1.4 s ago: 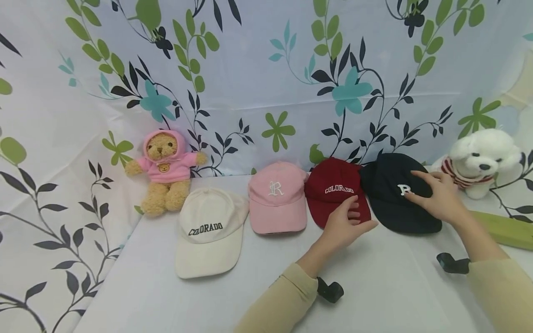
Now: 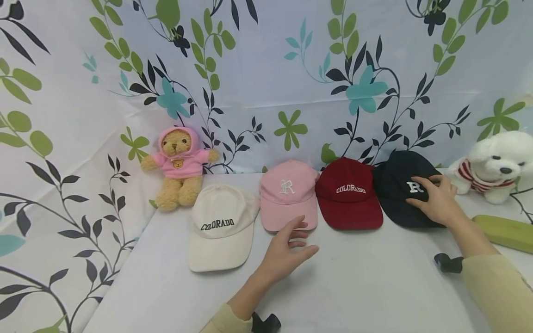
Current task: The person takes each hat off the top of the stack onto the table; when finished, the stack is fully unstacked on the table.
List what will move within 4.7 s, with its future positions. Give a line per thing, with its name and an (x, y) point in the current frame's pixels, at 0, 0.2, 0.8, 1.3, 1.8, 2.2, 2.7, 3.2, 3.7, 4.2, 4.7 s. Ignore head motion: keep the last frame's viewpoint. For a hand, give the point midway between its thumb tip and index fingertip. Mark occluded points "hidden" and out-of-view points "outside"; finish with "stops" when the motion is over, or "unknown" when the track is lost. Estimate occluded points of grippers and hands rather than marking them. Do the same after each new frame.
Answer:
white COLORADO baseball cap: (221, 227) (221, 227) (221, 227) (221, 227) (221, 227) (221, 227) (221, 227) (221, 226) (219, 226) (220, 224) (223, 212)
left hand: (306, 231) (293, 230) (254, 226) (218, 217) (199, 218) (189, 222) (189, 228) (191, 231) (192, 234) (195, 231) (198, 219)
right hand: (406, 189) (402, 184) (347, 173) (301, 174) (265, 178) (245, 185) (236, 198) (234, 202) (231, 202) (233, 199) (238, 189)

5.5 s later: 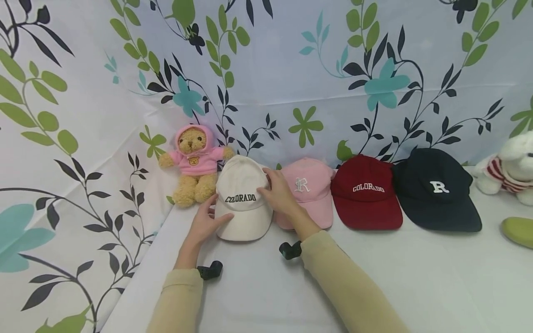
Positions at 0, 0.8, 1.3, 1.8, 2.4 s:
right hand: (257, 177) (256, 178) (259, 176) (266, 166) (272, 158)

